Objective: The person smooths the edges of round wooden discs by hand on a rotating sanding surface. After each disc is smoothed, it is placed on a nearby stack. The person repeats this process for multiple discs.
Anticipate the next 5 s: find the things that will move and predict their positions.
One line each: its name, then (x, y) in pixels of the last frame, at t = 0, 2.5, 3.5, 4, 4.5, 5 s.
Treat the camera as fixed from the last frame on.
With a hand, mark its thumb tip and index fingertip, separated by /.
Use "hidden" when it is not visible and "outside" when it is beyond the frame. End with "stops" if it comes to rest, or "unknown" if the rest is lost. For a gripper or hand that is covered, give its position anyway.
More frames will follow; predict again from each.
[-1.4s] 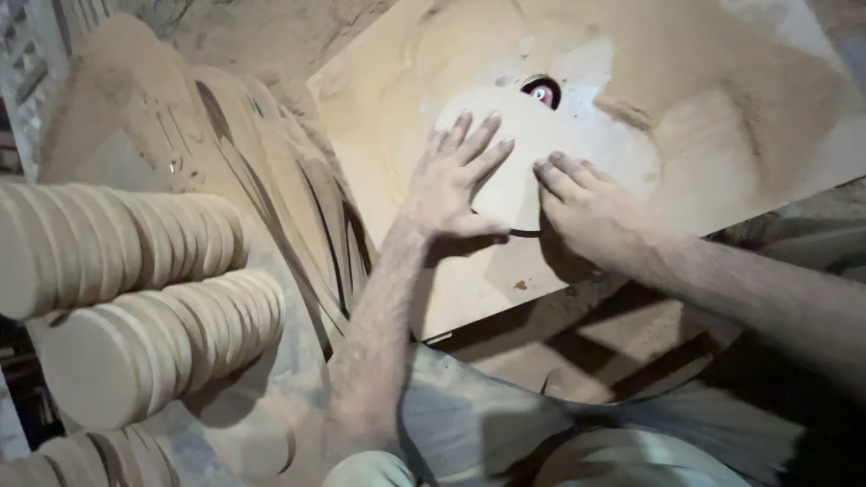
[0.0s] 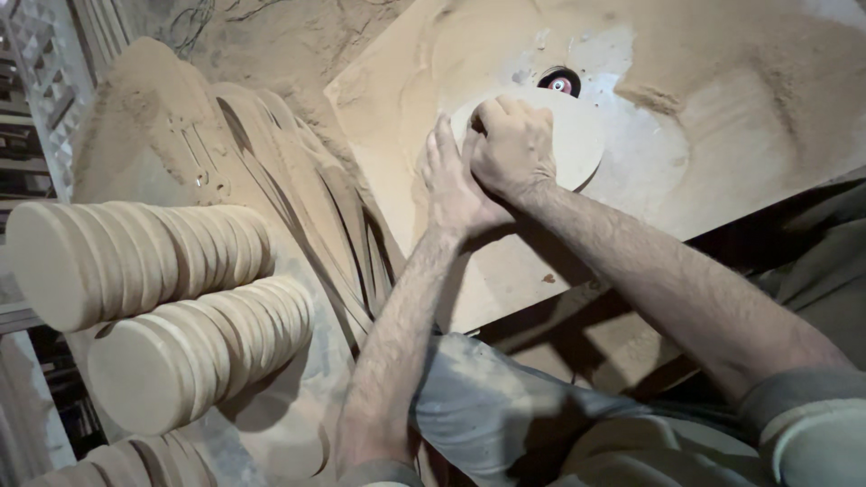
round wooden disc: (530, 142) hidden (432, 438) outside (90, 417) (88, 407)
round wooden disc: (284, 444) (284, 444) (284, 444) (284, 444) (284, 444) (255, 453)
right hand: (475, 129)/(477, 128) (552, 185)/(543, 145) (548, 314)/(520, 289) (548, 350)/(531, 321) (546, 334)/(530, 301) (558, 345)/(538, 308)

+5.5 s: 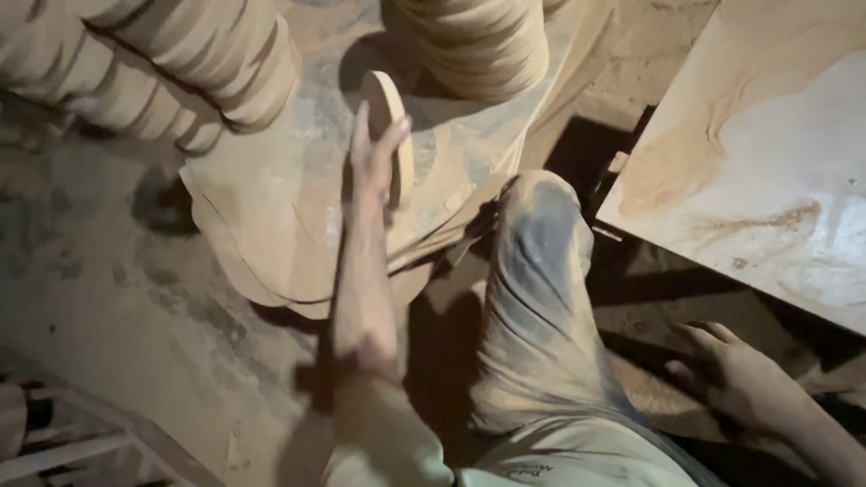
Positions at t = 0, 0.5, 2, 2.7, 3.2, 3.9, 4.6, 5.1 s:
round wooden disc: (388, 138) (659, 211) (684, 274) (688, 257) (715, 256) (731, 266) (744, 270) (743, 273)
left hand: (416, 118)/(370, 88) (602, 207)/(638, 195) (695, 250)/(709, 233) (721, 235)/(736, 218) (745, 231)/(770, 216) (711, 312)/(817, 259) (731, 299)/(845, 254) (731, 290)/(857, 251)
right hand: (672, 370)/(676, 326) (746, 298)/(796, 230) (825, 343)/(843, 312) outside/(860, 330) (844, 367)/outside (791, 338)/(829, 305) (759, 328)/(839, 294) (761, 324)/(833, 289)

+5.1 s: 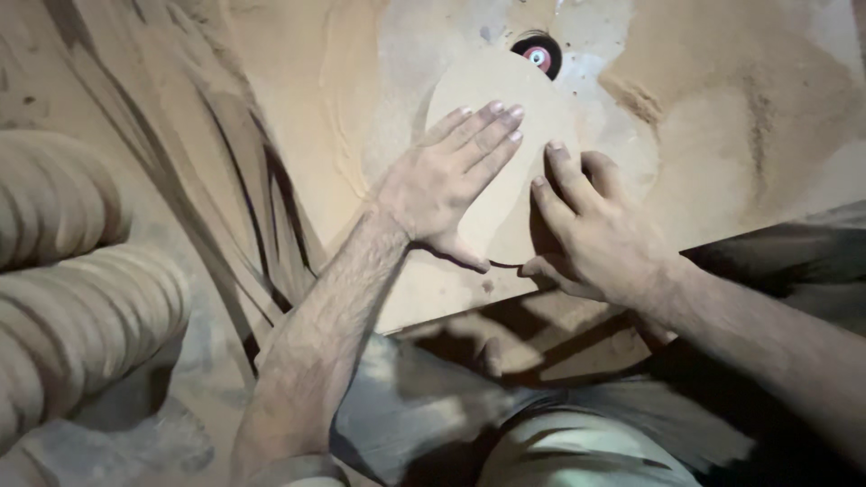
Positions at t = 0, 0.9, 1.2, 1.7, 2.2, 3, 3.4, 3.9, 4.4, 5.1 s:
round wooden disc: (501, 156) (549, 124) (556, 121) (549, 117) (498, 123) (500, 115) (510, 121) stops
left hand: (480, 271)/(512, 132) (558, 222)/(555, 103) (574, 210)/(564, 105) (573, 196)/(565, 100) (547, 204)/(483, 87) (537, 191)/(490, 76) (481, 205)/(488, 71) (509, 200)/(464, 77) (532, 195)/(443, 99) (526, 170)/(441, 99)
right hand: (531, 266)/(539, 176) (583, 233)/(587, 175) (580, 222)/(580, 193) (587, 224)/(570, 199) (573, 206)/(536, 168) (504, 89)/(506, 81) (495, 92)/(493, 86) (476, 101)/(479, 99) (461, 116)/(476, 109) (454, 96)/(468, 88)

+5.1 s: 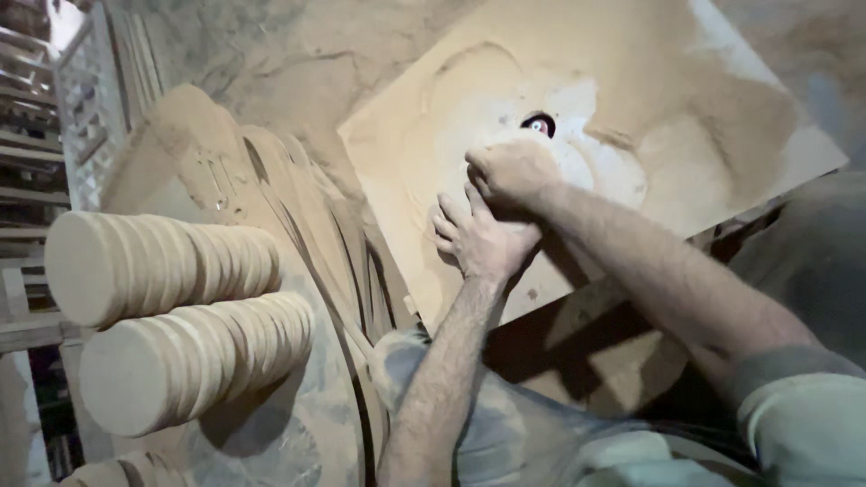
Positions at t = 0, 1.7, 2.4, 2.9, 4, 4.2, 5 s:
round wooden disc: (518, 187) (490, 197) (508, 183) (494, 177) (467, 169) (467, 169) (450, 162)
left hand: (533, 222)/(464, 182) (502, 219)/(479, 211) (516, 227)/(497, 213) (491, 241)/(468, 188) (501, 226)/(460, 197) (498, 222)/(457, 194) (485, 214)/(449, 183)

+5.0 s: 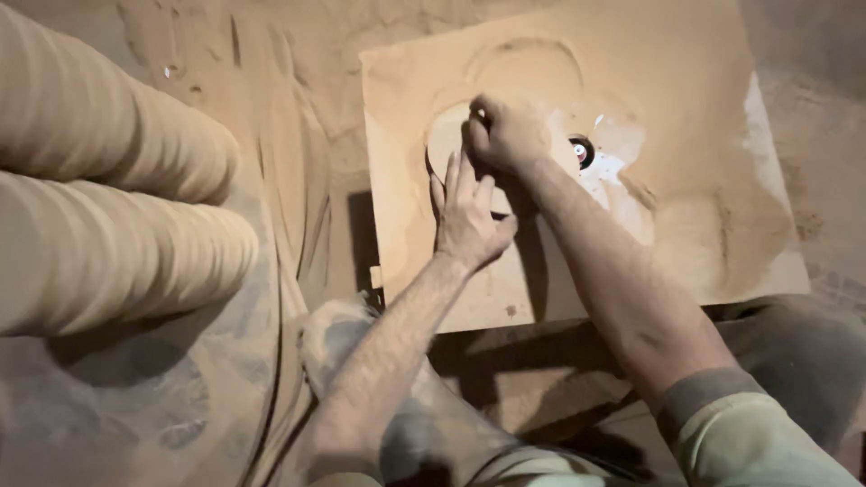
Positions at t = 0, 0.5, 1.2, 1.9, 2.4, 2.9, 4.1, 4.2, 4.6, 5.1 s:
round wooden disc: (501, 160) (507, 178) (504, 161) (496, 173) (498, 175) (506, 170) (507, 164) (510, 156) (515, 131) (504, 167)
left hand: (513, 221)/(492, 179) (511, 238)/(496, 190) (502, 226)/(485, 150) (516, 228)/(479, 167) (516, 237)/(484, 175) (522, 248)/(497, 187) (491, 213)/(476, 194) (492, 206)/(478, 188) (500, 178)/(488, 168) (514, 211)/(492, 165)
right hand: (473, 122)/(475, 113) (496, 164)/(500, 156) (484, 151)/(486, 147) (481, 138)/(488, 134) (475, 133)/(483, 129) (482, 144)/(491, 142) (480, 110)/(479, 107) (479, 102)/(479, 99) (483, 77)/(484, 79) (494, 136)/(494, 129)

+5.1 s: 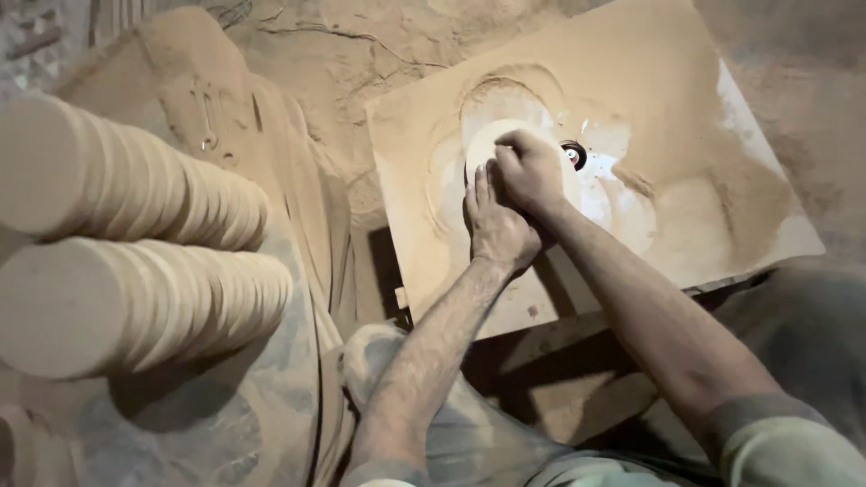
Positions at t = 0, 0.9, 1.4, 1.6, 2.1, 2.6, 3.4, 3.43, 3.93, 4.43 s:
round wooden disc: (517, 173) (532, 161) (529, 160) (531, 158) (554, 157) (525, 274) (526, 437) (528, 437) (547, 444) (520, 430)
left hand: (535, 212)/(505, 174) (480, 132)/(485, 109) (479, 166)/(470, 146) (490, 190)/(472, 169) (551, 236)/(542, 207) (569, 362)/(547, 306) (485, 446)/(469, 407) (483, 444)/(471, 405) (458, 443)/(476, 404) (450, 448)/(470, 408)
right hand: (502, 146)/(500, 139) (500, 130)/(498, 126) (492, 124)/(494, 125) (494, 117)/(493, 120) (488, 109)/(487, 109) (482, 220)/(477, 213) (570, 388)/(532, 374) (570, 389)/(533, 375) (573, 391)/(539, 385) (565, 418)/(534, 394)

